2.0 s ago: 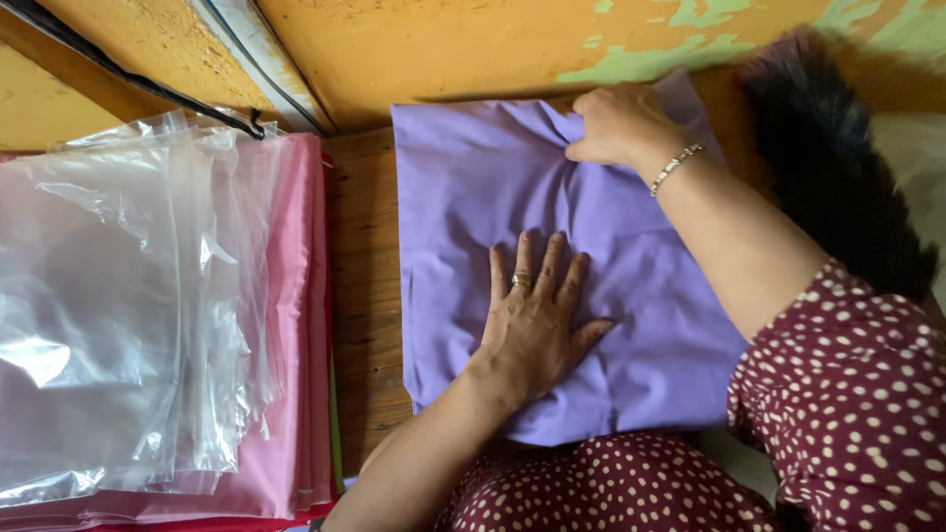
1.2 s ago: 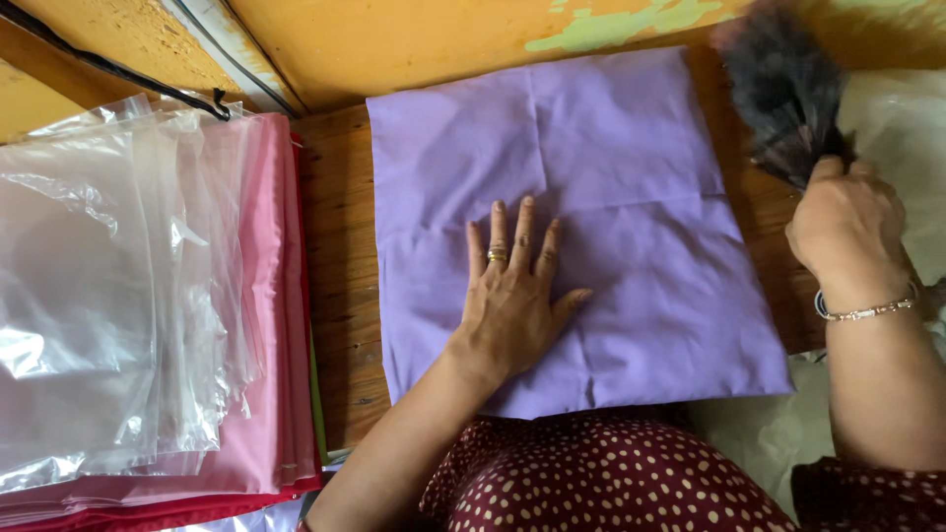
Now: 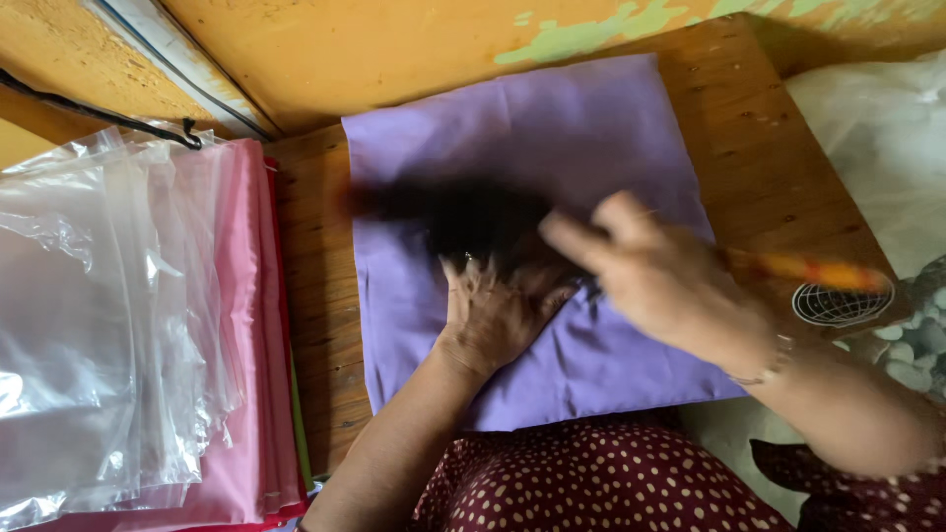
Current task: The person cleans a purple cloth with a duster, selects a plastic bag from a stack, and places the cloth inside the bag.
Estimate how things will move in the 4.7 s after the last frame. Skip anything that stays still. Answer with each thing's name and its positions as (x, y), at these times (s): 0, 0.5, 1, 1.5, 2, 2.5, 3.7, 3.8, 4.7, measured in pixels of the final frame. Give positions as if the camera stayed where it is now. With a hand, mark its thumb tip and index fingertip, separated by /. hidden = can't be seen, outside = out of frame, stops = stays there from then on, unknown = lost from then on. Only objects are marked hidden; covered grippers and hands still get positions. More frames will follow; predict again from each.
black feather duster with orange handle: (540, 229) (508, 214) (598, 190) (625, 258) (606, 298) (617, 302) (779, 162) stops
left hand: (572, 291)/(563, 251) (583, 293)/(537, 247) (577, 291)/(536, 215) (577, 284)/(502, 221) (491, 250)/(426, 190) (483, 265)/(413, 197) (423, 238)/(374, 235) (389, 256)/(385, 244) (561, 288)/(517, 224)
right hand: (544, 228)/(605, 262) (533, 219)/(499, 216) (636, 224)/(598, 193) (692, 282)/(646, 248) (677, 325)/(626, 287) (679, 356)/(632, 318) (654, 233)/(672, 170) (662, 238)/(653, 183) (522, 124)/(516, 104)

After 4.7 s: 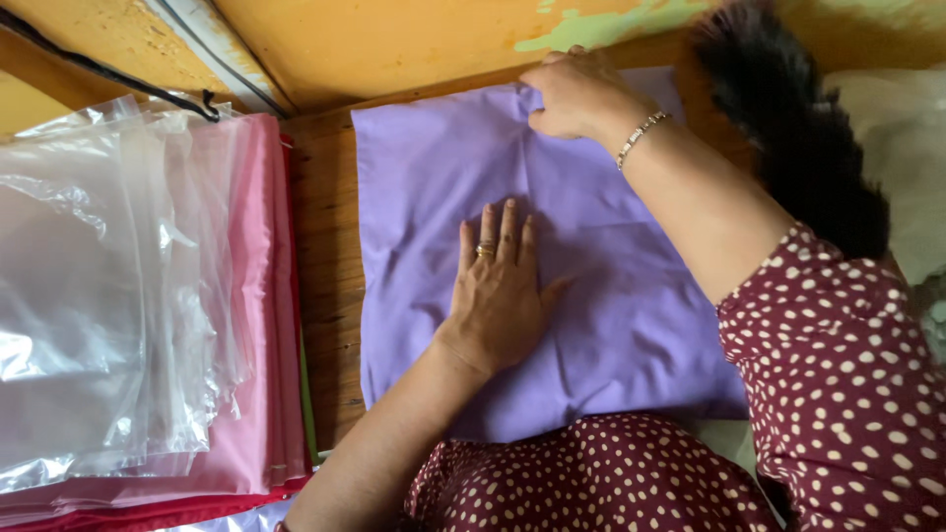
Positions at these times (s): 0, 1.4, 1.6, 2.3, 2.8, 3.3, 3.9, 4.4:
purple cloth: (540, 254) (523, 187) (523, 185) (593, 147) (584, 155) (580, 222) (570, 226) (545, 222)
black feather duster with orange handle: (810, 155) (810, 155) (792, 154) (730, 183) (812, 118) (667, 204) (729, 160) (590, 203)
left hand: (571, 279)/(530, 214) (511, 246)/(467, 177) (520, 230)/(493, 207) (471, 164)/(429, 124) (591, 278)/(589, 275) (522, 223)/(470, 159) (463, 210)/(429, 201) (466, 204)/(424, 136)
right hand: (537, 118)/(532, 97) (739, 205)/(794, 139) (799, 229)/(817, 170) (773, 267)/(755, 213) (824, 209)/(818, 157) (694, 274)/(651, 216) (759, 228)/(747, 173) (644, 258)/(602, 214)

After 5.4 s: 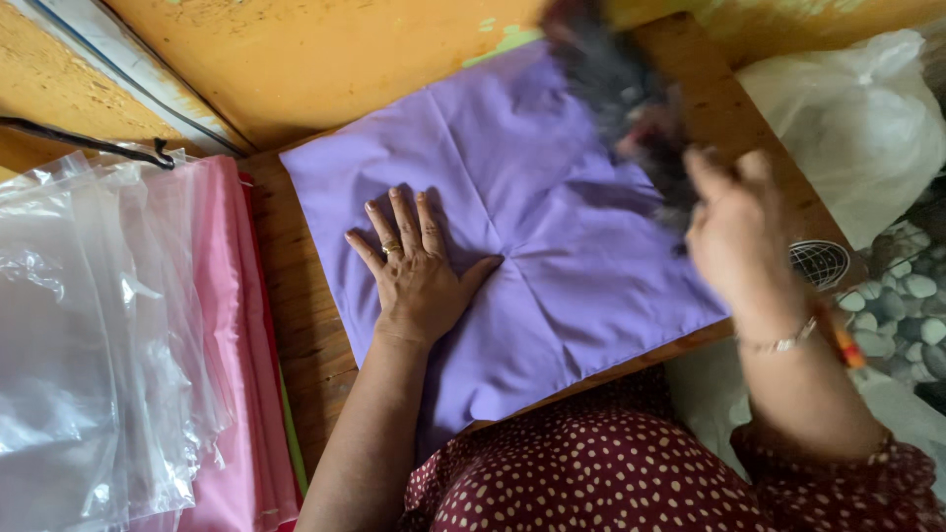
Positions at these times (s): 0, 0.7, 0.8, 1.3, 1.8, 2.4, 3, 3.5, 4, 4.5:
purple cloth: (503, 236) (503, 236) (503, 236) (503, 236) (503, 236) (503, 236) (491, 244) (483, 262) (486, 252) (486, 252)
black feather duster with orange handle: (662, 155) (580, 250) (600, 234) (560, 222) (600, 259) (724, 148) (710, 173) stops
left hand: (497, 256)/(420, 192) (497, 259)/(425, 204) (500, 258)/(423, 192) (495, 255)/(421, 187) (385, 207)/(347, 181) (512, 309)/(464, 215) (494, 261)/(438, 218) (482, 212)/(437, 161) (460, 164)/(430, 123) (459, 159)/(431, 122)
right hand: (717, 205)/(688, 150) (655, 280)/(610, 241) (671, 265)/(631, 229) (624, 250)/(585, 218) (673, 278)/(635, 245) (750, 193)/(743, 157) (636, 242)/(645, 199) (538, 268)/(519, 207) (509, 154)/(504, 111) (519, 132)/(561, 76)

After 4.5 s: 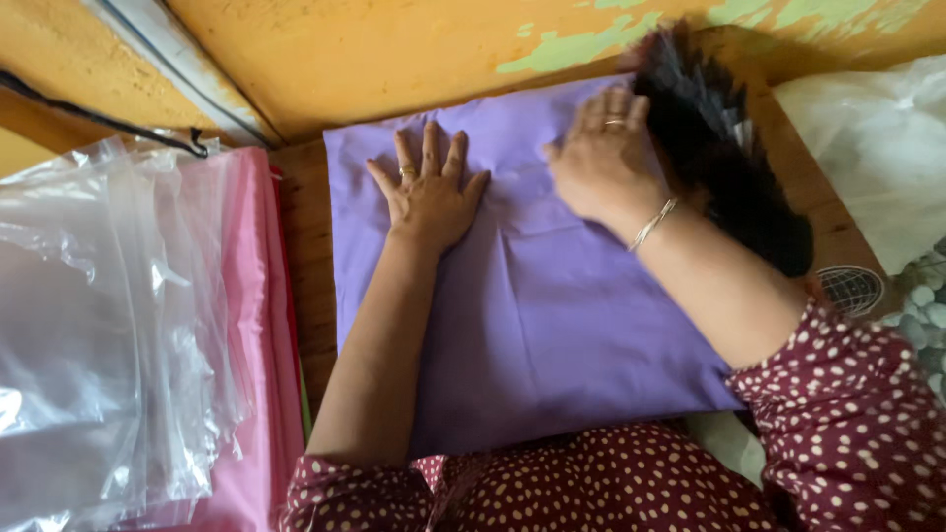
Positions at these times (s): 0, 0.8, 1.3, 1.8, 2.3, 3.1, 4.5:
left hand: (487, 171)/(460, 133) (474, 187)/(451, 140) (480, 182)/(451, 140) (477, 178)/(447, 135) (470, 181)/(432, 142) (502, 215)/(471, 166) (502, 331)/(471, 268)
right hand: (546, 147)/(589, 96) (467, 178)/(476, 133) (480, 189)/(490, 137) (471, 348)/(471, 269) (530, 363)/(521, 282) (547, 174)/(577, 126) (637, 262)/(622, 234)

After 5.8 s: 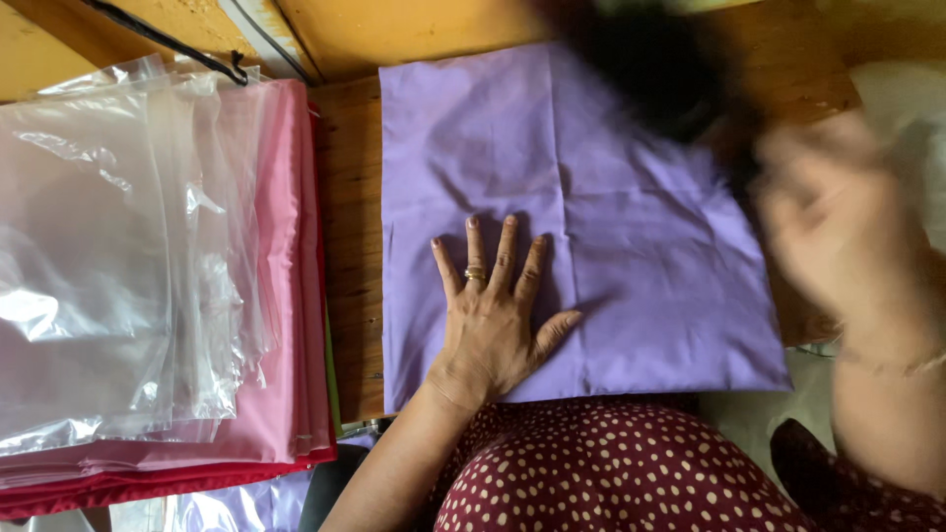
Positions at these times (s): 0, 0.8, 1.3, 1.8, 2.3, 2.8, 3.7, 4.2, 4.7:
black feather duster with orange handle: (724, 133) (707, 163) (782, 143) (809, 171) stops
clear plastic bag: hidden hidden hidden hidden hidden (131, 261) (157, 280) (243, 211) (392, 176)
left hand: (578, 319)/(543, 235) (581, 329)/(546, 243) (568, 297)/(545, 231) (604, 329)/(579, 254) (548, 268)/(545, 223) (285, 241)/(236, 237) (267, 253)/(255, 268) (301, 231)/(263, 246) (383, 235)/(328, 185)
right hand: (784, 181)/(765, 145) (770, 212)/(741, 160) (798, 197)/(803, 152) (632, 131)/(626, 97) (616, 150)/(618, 108) (570, 211)/(561, 164) (231, 229)/(268, 238) (382, 148)/(385, 149) (537, 64)/(536, 67)

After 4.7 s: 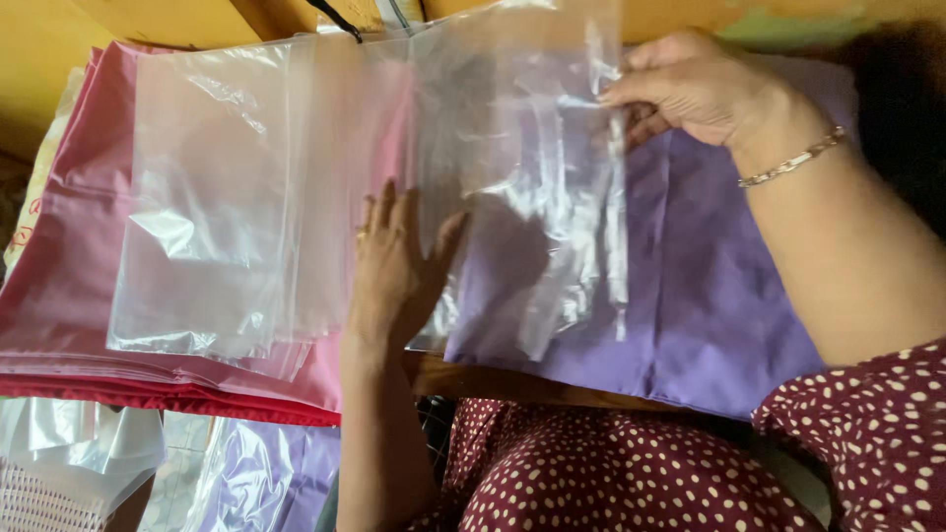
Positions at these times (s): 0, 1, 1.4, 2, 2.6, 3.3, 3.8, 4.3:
clear plastic bag: (466, 185) (547, 204) (531, 204) (525, 204) (619, 204) (633, 197) (439, 173) (454, 156)
clear plastic bag: (414, 199) (328, 175) (305, 208) (289, 198) (287, 184) stops
left hand: (465, 216)/(416, 182) (201, 186)/(226, 180) (135, 232)/(85, 262) (386, 250)/(343, 188) (414, 191)/(318, 149) (618, 381)/(592, 222) (494, 177)/(547, 166) (287, 186)/(335, 124)
right hand: (598, 101)/(597, 104) (659, 156)/(663, 141) (658, 158)/(663, 150) (649, 170)/(651, 156) (806, 111)/(808, 92) (827, 91)/(794, 58) (666, 85)/(642, 90) (786, 52)/(611, 91)

